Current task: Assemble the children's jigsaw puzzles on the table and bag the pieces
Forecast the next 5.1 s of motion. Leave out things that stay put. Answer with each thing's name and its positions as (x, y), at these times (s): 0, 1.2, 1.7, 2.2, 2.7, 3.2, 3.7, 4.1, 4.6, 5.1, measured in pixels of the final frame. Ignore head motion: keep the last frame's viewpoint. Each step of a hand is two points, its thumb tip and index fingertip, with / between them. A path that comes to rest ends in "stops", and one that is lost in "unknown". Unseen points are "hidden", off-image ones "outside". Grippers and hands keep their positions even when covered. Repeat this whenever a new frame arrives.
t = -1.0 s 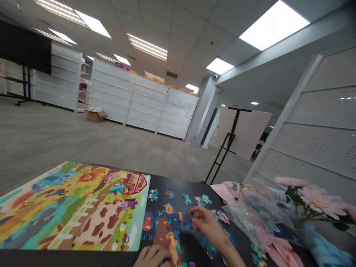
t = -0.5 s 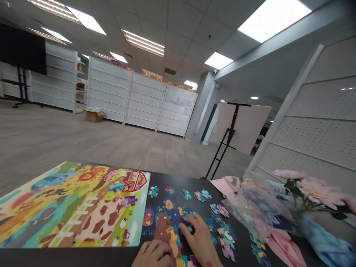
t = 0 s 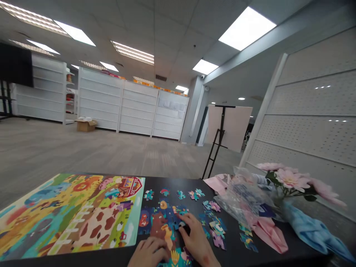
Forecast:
teal puzzle piece: (149, 195) (149, 195) (149, 195) (149, 195) (151, 194) (180, 225) (179, 226) (178, 230) (179, 231) (180, 233)
left hand: (169, 266)/(166, 261) outside/(166, 263) outside/(166, 255) (164, 256)/(168, 241) (152, 197)/(154, 189) (180, 234)/(183, 214) (175, 217)/(180, 213) (172, 228)/(178, 227) (170, 228)/(179, 226) (169, 228)/(179, 228)
right hand: (183, 227)/(177, 216) (182, 227)/(177, 224) (188, 224)/(181, 225) (187, 240)/(179, 229) (195, 229)/(186, 218) (184, 226)/(182, 220) (185, 232)/(183, 235) (186, 232)/(185, 236) (187, 241)/(180, 229) (187, 241)/(183, 235)

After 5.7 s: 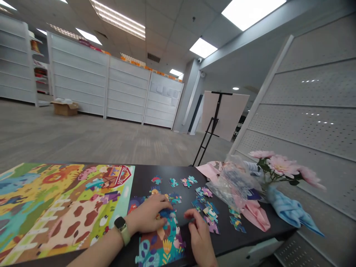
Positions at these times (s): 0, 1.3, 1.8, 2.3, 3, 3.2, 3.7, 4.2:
purple puzzle piece: (212, 227) (212, 233) (200, 219) (190, 208) (182, 197) stops
right hand: (190, 224)/(184, 219) (216, 247)/(210, 239) unknown

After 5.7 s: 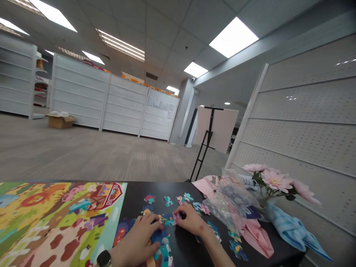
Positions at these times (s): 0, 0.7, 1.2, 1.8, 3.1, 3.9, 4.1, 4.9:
purple puzzle piece: (177, 218) (180, 219) (179, 225) (180, 226) (182, 240) stops
pink and purple puzzle piece: (205, 209) (205, 209) (205, 209) (205, 209) (205, 209) (181, 215) (179, 217) (177, 218)
right hand: (178, 220)/(174, 215) (182, 217)/(180, 212) (182, 220)/(177, 223) (184, 235)/(179, 220) (191, 250)/(187, 238) (188, 221)/(182, 213) (183, 222)/(175, 217) (182, 222)/(175, 220)

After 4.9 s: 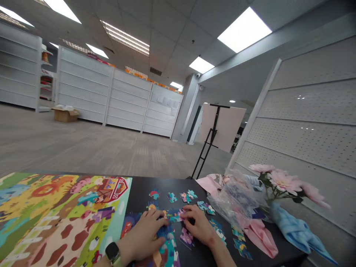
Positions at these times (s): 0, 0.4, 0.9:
right hand: (186, 219)/(180, 216) (193, 242)/(190, 229) (194, 241)/(193, 230)

